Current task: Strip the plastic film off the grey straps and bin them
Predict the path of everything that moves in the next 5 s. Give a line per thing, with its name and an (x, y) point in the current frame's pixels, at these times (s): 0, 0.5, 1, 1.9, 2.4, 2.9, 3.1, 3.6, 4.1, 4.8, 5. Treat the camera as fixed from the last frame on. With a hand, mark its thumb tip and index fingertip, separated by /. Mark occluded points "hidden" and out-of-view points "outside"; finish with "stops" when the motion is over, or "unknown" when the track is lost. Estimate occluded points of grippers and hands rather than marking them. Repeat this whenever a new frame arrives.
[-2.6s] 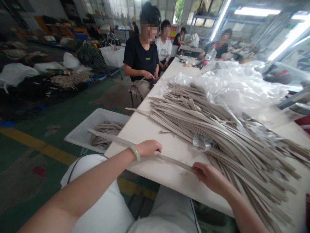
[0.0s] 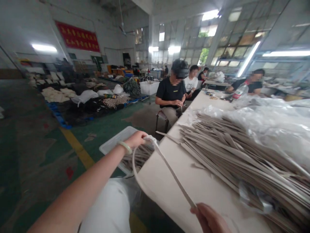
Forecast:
grey strap: (154, 142) (141, 139) hidden hidden hidden hidden hidden hidden hidden hidden hidden
grey strap: hidden hidden hidden hidden hidden hidden hidden hidden hidden (239, 180) (253, 183)
clear plastic film sleeve: (254, 197) (254, 197) (254, 197) (211, 211) (188, 209) (214, 199) (226, 201) (184, 169) (177, 152) (177, 154) (183, 158)
left hand: (152, 144)/(149, 143) (130, 120)/(129, 122) unknown

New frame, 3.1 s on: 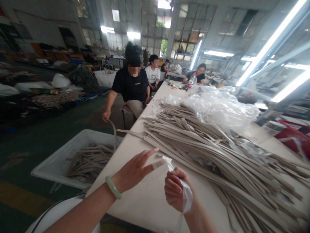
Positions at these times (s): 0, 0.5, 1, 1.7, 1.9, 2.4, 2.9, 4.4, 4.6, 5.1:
grey strap: hidden hidden hidden (190, 160) (196, 163) (203, 166) (200, 167) (201, 175) (195, 171) (198, 177)
clear plastic film sleeve: (180, 184) (144, 167) (135, 150) (135, 153) (140, 156) (143, 158) (143, 157) (146, 177) (150, 178) (155, 185)
left hand: (149, 168)/(164, 163) (147, 154)/(146, 152) (140, 146)/(138, 146) (141, 152)/(140, 154) (144, 157)/(142, 159) (144, 158)/(146, 162) (145, 156)/(146, 157) (155, 178)/(157, 175) (158, 184)/(159, 180) (153, 187)/(152, 193)
right hand: (171, 172)/(178, 183) (145, 205)/(146, 211) (143, 200)/(143, 193) (165, 141)/(165, 145) (169, 147)/(172, 152) (175, 154)/(177, 159) (174, 155)/(176, 160) (172, 169)/(175, 175) (161, 175)/(162, 181) (170, 179)/(175, 185)

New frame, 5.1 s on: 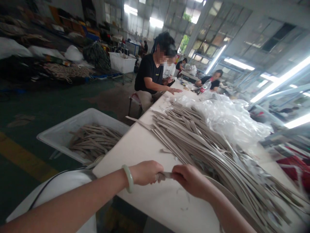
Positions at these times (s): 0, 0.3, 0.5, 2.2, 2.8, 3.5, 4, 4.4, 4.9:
grey strap: (206, 179) (181, 171) (179, 174) (187, 152) (151, 128) (133, 136) (118, 121) (108, 112) hidden
clear plastic film sleeve: (160, 176) (156, 162) (166, 169) (198, 155) (155, 136) (133, 136) (106, 116) (100, 107) hidden
left hand: (158, 178)/(156, 182) (155, 161)/(156, 163) (164, 167)/(162, 166) (139, 164)/(135, 169) (139, 139)/(140, 150) (147, 144)/(142, 149) (109, 127)/(109, 126) unknown
right hand: (177, 175)/(180, 181) (186, 172)/(189, 181) (188, 176)/(188, 181) (218, 195)/(208, 200) (145, 181)/(145, 190) (154, 219)/(144, 218) (141, 168)/(139, 179) (130, 141)/(130, 143) (198, 173)/(198, 167)

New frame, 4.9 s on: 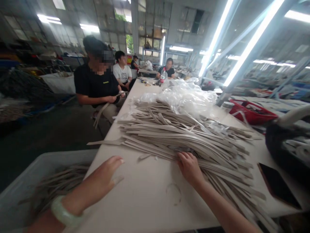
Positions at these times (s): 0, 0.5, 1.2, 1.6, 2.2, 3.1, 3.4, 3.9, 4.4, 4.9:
clear plastic film sleeve: (186, 152) (175, 153) (157, 146) (150, 158) (136, 181) (136, 191) (142, 193) (139, 198) (135, 192) (113, 186)
left hand: (117, 175)/(123, 162) (171, 150)/(172, 149) (150, 146)/(142, 147) unknown
right hand: (178, 160)/(176, 154) (162, 168)/(160, 169) (170, 158)/(167, 159) (167, 160)/(164, 159) (144, 186)/(143, 190) (150, 186)/(157, 194) (149, 185)/(158, 192) (148, 181)/(156, 188) (140, 183)/(150, 191) (138, 165)/(140, 162)

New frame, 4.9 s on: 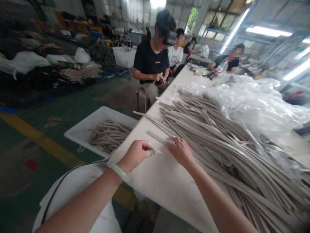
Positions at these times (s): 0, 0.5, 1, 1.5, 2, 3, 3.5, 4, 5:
grey strap: (199, 166) (216, 166) (238, 182) (232, 186) (222, 191) (218, 202) (204, 199) (203, 194) (151, 141)
clear plastic film sleeve: (151, 153) (141, 165) (144, 177) (146, 177) (157, 180) (173, 195) (181, 196) (185, 196) (157, 183)
left hand: (159, 154)/(156, 153) (160, 155)/(158, 154) (165, 162)/(159, 163) (167, 164)/(162, 166) (174, 184)/(171, 184) (181, 197)/(180, 200) (189, 197)/(182, 199) (193, 202)/(185, 203) (157, 139)/(157, 143)
right hand: (170, 148)/(172, 146) (192, 154)/(188, 150) (221, 180)/(214, 174) (219, 186)/(210, 183) (189, 184)/(186, 186) (195, 202)/(202, 212) (214, 215)/(224, 222) (224, 210)/(236, 220) (154, 218)/(154, 229)

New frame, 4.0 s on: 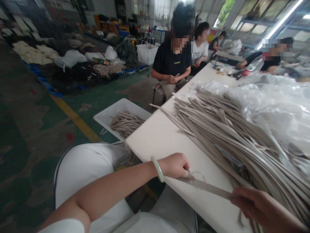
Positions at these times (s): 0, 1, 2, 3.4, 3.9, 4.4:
grey strap: (206, 186) (163, 129) (149, 124) (154, 119) (132, 114) (120, 112)
clear plastic film sleeve: (188, 176) (165, 159) (149, 125) (149, 125) (130, 116) (119, 110)
left hand: (194, 181)/(187, 181) (170, 125)/(169, 129) (158, 130)/(158, 134) (151, 128)/(149, 132) unknown
right hand: (224, 196)/(234, 207) (160, 180)/(158, 191) (156, 182)/(158, 192) unknown

